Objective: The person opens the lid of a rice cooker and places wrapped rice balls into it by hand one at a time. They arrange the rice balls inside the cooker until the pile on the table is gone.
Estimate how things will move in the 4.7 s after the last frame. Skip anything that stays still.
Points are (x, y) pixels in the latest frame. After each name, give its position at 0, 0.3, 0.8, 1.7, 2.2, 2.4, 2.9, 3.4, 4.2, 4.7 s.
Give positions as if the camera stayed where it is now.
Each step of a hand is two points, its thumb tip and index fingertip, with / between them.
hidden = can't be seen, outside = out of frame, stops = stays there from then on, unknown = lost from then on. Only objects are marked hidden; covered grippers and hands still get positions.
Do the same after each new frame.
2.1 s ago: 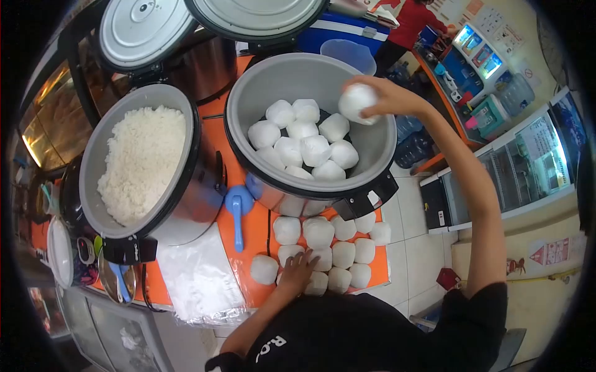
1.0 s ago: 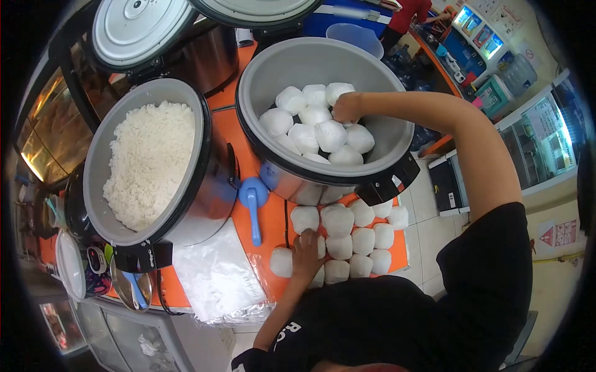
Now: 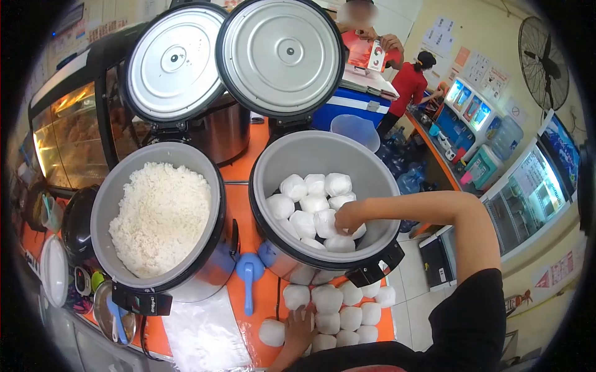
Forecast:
wrapped white rice ball: (302, 321) (302, 321) (302, 321) (302, 321) (302, 321) (302, 321) (314, 320) (350, 186) (280, 208) (279, 209)
wrapped white rice ball: (272, 333) (272, 333) (272, 333) (272, 333) (272, 333) (272, 333) (272, 333) (272, 333) (277, 331) (300, 294)
left hand: (318, 329)/(310, 307) (301, 333)/(295, 316) (298, 337)/(296, 324) (293, 336)/(293, 326) (303, 336)/(296, 316) (308, 332)/(297, 309) (323, 333)/(315, 305) (316, 296)/(298, 279) (286, 340)/(279, 317) (329, 308)/(298, 269)
right hand: (350, 235)/(347, 232) (350, 231)/(346, 229) (340, 252)/(330, 251) (298, 236)/(289, 230) (284, 223)/(270, 213) (299, 217)/(281, 208) (439, 305)/(435, 278) (356, 196)/(343, 184) (281, 202)/(271, 190) (325, 310)/(297, 258)

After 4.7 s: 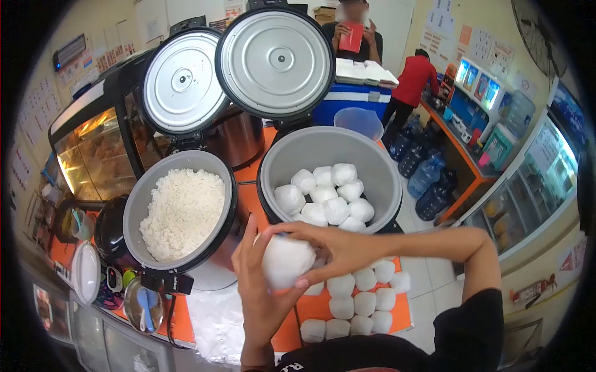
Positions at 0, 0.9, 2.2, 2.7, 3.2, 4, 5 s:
wrapped white rice ball: (287, 261) (307, 170) (297, 179) stops
wrapped white rice ball: (381, 322) (381, 322) (381, 322) (382, 326) (390, 331) (319, 169) hidden
wrapped white rice ball: (313, 330) (313, 330) (313, 330) (313, 330) (313, 330) (315, 330) (376, 178)
left hand: (308, 272)/(271, 229) (244, 304)/(219, 291) (347, 333)/(334, 301) (340, 341)/(349, 322) (335, 332)/(348, 320) (317, 340)/(320, 315) (374, 190)/(390, 168)
right hand: (299, 270)/(281, 228) (315, 166)/(316, 164) (371, 323)/(391, 308) (379, 325)/(389, 319) (385, 340)/(392, 327) (323, 166)/(330, 156) (388, 308)/(386, 304)

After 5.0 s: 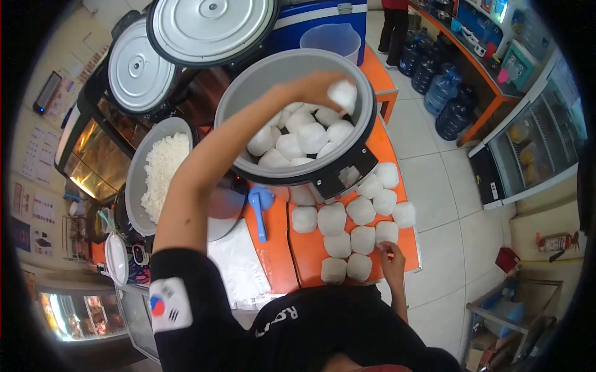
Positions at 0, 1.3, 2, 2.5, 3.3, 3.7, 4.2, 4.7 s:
wrapped white rice ball: (342, 96) (317, 96) stops
wrapped white rice ball: (386, 233) (413, 190) (338, 140) stops
wrapped white rice ball: (332, 219) (332, 219) (332, 219) (255, 212) (310, 161) stops
wrapped white rice ball: (403, 215) (403, 215) (403, 215) (400, 212) (519, 143) (294, 93) (336, 113) (336, 113)
left hand: (338, 110)/(355, 81) (324, 269)/(324, 249) (344, 255)/(330, 237) (272, 240)/(248, 184) (308, 156)/(316, 149) (218, 160)/(225, 117) (301, 268)/(300, 263) (343, 263)/(347, 243)
right hand: (384, 248)/(382, 244) (399, 205)/(393, 164) (302, 112)/(299, 108) (392, 221)/(399, 198) (522, 124)/(510, 120) (270, 96)/(276, 91) (277, 150)/(287, 154) (347, 247)/(354, 225)

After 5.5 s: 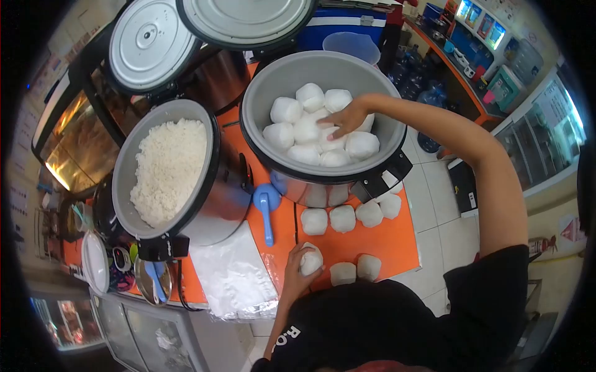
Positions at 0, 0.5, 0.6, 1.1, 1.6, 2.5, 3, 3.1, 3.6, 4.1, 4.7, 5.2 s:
wrapped white rice ball: (311, 260) (337, 124) (349, 94) (333, 115) (315, 132) (333, 113) stops
wrapped white rice ball: (369, 268) (369, 268) (369, 268) (369, 268) (369, 268) (369, 268) (368, 266) (381, 256) (334, 142) (333, 135) stops
wrapped white rice ball: (343, 273) (343, 273) (343, 273) (343, 273) (343, 273) (343, 273) (345, 272) (342, 266) (328, 262) (283, 180) (306, 155) (301, 153)
wrapped white rice ball: (369, 214) (369, 214) (369, 214) (369, 214) (369, 214) (369, 214) (369, 214) (369, 214) (369, 214) (369, 214) (366, 214) (388, 234)
left hand: (324, 268)/(313, 251) (365, 159)/(356, 83) (368, 142)/(345, 48) (193, 245)/(164, 237) (190, 284)/(178, 278) (328, 276)/(331, 259) (343, 278)/(354, 261) (345, 276)/(348, 253) (332, 277)/(334, 251) (298, 209)/(299, 155) (328, 156)/(315, 149) (334, 143)/(310, 138)
right hand: (325, 136)/(318, 118) (340, 148)/(323, 88) (346, 92)/(330, 73) (323, 127)/(316, 114) (333, 143)/(311, 126) (370, 241)/(360, 235) (361, 276)/(363, 256) (374, 261)/(381, 242) (333, 150)/(327, 128) (436, 132)/(433, 125) (363, 232)/(366, 205) (392, 240)/(380, 219)

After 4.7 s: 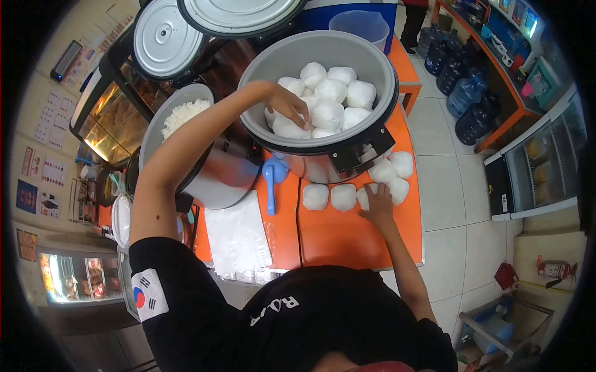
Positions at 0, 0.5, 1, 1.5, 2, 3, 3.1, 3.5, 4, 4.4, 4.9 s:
wrapped white rice ball: (369, 196) (376, 219) (323, 129) stops
wrapped white rice ball: (397, 191) (397, 191) (397, 191) (392, 185) (388, 67) (356, 113) stops
wrapped white rice ball: (401, 165) (401, 165) (401, 165) (401, 165) (401, 165) (422, 147) (427, 98) (363, 94) stops
wrapped white rice ball: (316, 196) (316, 196) (316, 196) (316, 196) (316, 196) (317, 199) (318, 200) (299, 214) (349, 55) (345, 68) (344, 70)
wrapped white rice ball: (382, 170) (382, 170) (382, 170) (382, 170) (382, 170) (382, 170) (382, 170) (382, 170) (382, 170) (376, 173) (447, 136)
left hand: (307, 130)/(304, 124) (314, 118)/(300, 114) (289, 112)/(297, 115) (327, 108)/(339, 106) (330, 123)/(337, 119) (326, 208)/(321, 188) (325, 210)/(323, 190) (299, 232)/(306, 200) (362, 60)/(348, 44) (355, 61)/(334, 58) (298, 44)/(286, 39)
right hand: (361, 214)/(367, 186) (370, 223)/(367, 200) (310, 116)/(328, 112) (381, 190)/(401, 174) (373, 81)/(375, 48) (419, 154)/(416, 133) (416, 105)/(417, 75) (347, 90)/(351, 87) (385, 176)/(392, 162) (370, 183)/(376, 162) (443, 133)/(456, 117)

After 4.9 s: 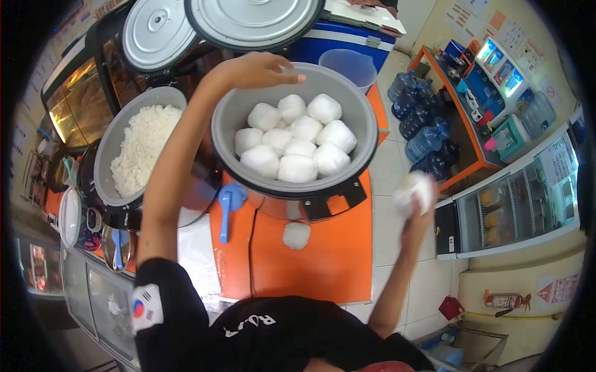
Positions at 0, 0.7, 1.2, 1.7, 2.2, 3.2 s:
wrapped white rice ball: (414, 193) (295, 95) stops
wrapped white rice ball: (296, 235) (296, 235) (296, 246) (287, 94) (268, 103) (270, 102)
left hand: (299, 81)/(285, 69) (283, 270)/(284, 250) (296, 259)/(299, 238) (297, 119)/(297, 83) (263, 113)/(265, 104) (159, 313)/(166, 315)
right hand: (415, 194)/(427, 178) (297, 97)/(289, 81) (364, 236)/(358, 232) (366, 257)/(361, 253) (386, 265)/(382, 261) (225, 215)/(224, 201)

